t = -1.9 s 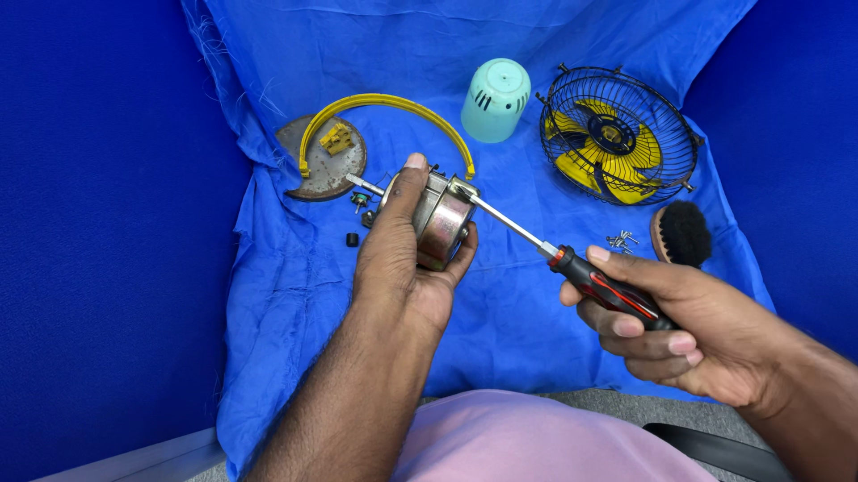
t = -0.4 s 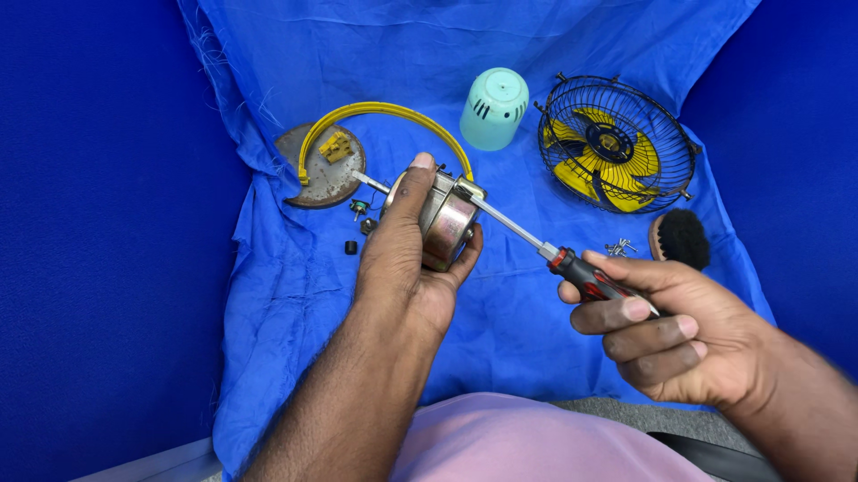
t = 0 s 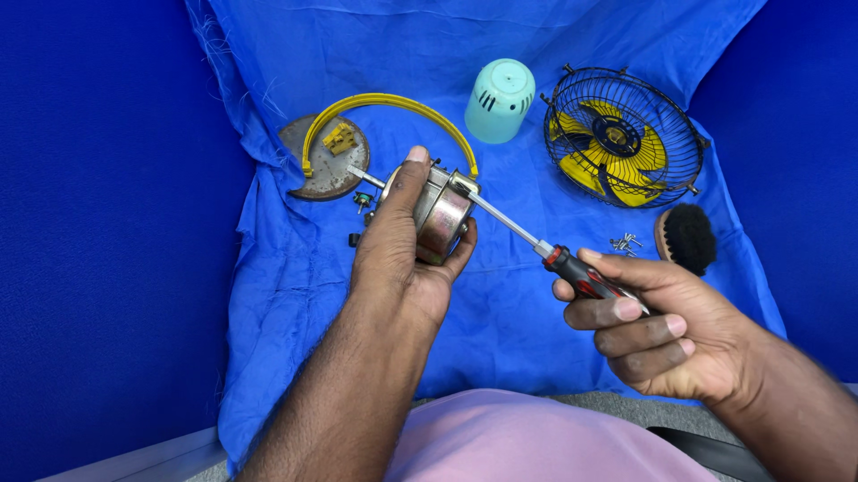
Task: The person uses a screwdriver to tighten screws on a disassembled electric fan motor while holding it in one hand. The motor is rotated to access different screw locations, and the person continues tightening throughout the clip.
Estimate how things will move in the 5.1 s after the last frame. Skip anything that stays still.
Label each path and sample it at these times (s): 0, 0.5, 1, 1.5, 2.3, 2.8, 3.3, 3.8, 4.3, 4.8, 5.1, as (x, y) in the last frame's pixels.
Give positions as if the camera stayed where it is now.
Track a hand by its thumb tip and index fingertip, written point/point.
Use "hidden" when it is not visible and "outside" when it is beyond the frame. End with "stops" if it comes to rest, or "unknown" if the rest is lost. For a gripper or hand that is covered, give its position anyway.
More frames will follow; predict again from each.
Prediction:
silver metal fan motor: (430, 213) (440, 216) (454, 216) (495, 216) (477, 231) (459, 232) (450, 234) (448, 220) (442, 221) stops
red and black screwdriver: (563, 262) (574, 246) (589, 246) (626, 280) (634, 266) (603, 251) (592, 246) (585, 255) (589, 253) (577, 246) (577, 246)
left hand: (418, 157)/(421, 174) (421, 156)/(426, 176) (443, 156)/(446, 174) (493, 159)/(491, 180) (468, 172)/(472, 184) (446, 172)/(451, 189) (437, 177)/(440, 194) (433, 161)/(437, 178) (426, 163)/(429, 182) stops
right hand: (594, 255)/(574, 294) (578, 281)/(593, 245) (595, 282)/(605, 243) (664, 271)/(625, 316) (645, 300)/(648, 274) (604, 287)/(614, 250) (601, 276)/(608, 255) (624, 245)/(607, 291) (615, 265)/(607, 285) (586, 283)/(601, 251) (587, 283)/(598, 247)

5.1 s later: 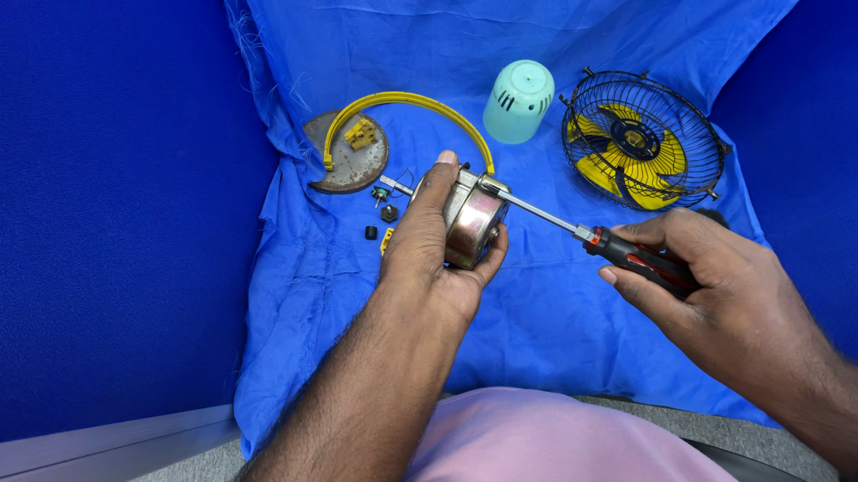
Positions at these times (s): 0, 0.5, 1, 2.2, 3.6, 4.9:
right hand: (611, 281)/(623, 245) (616, 276)/(631, 236) (621, 259)/(612, 268) (596, 284)/(612, 248) (630, 246)/(618, 286) (602, 272)/(614, 234)

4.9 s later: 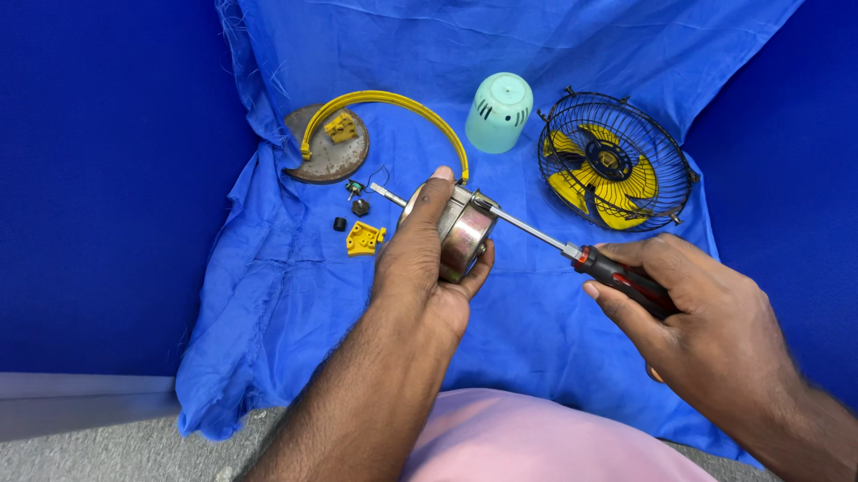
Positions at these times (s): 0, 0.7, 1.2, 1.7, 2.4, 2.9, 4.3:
silver metal fan motor: (452, 232) (447, 204) (445, 205) (441, 214) (439, 216) (438, 217) (443, 211)
red and black screwdriver: (590, 261) (570, 263) (578, 265) (571, 256) (566, 251) (566, 249) (578, 251)
left hand: (444, 173)/(445, 186) (445, 147)/(443, 163) (440, 144)/(439, 160) (435, 155)/(437, 173) (433, 158)/(435, 173) (436, 162)/(431, 182) (437, 153)/(439, 166)
right hand: (588, 296)/(602, 259) (606, 258)/(583, 297) (609, 264)/(571, 307) (568, 286)/(590, 259) (569, 282)/(583, 250) (569, 276)/(585, 245) (584, 279)/(574, 257)

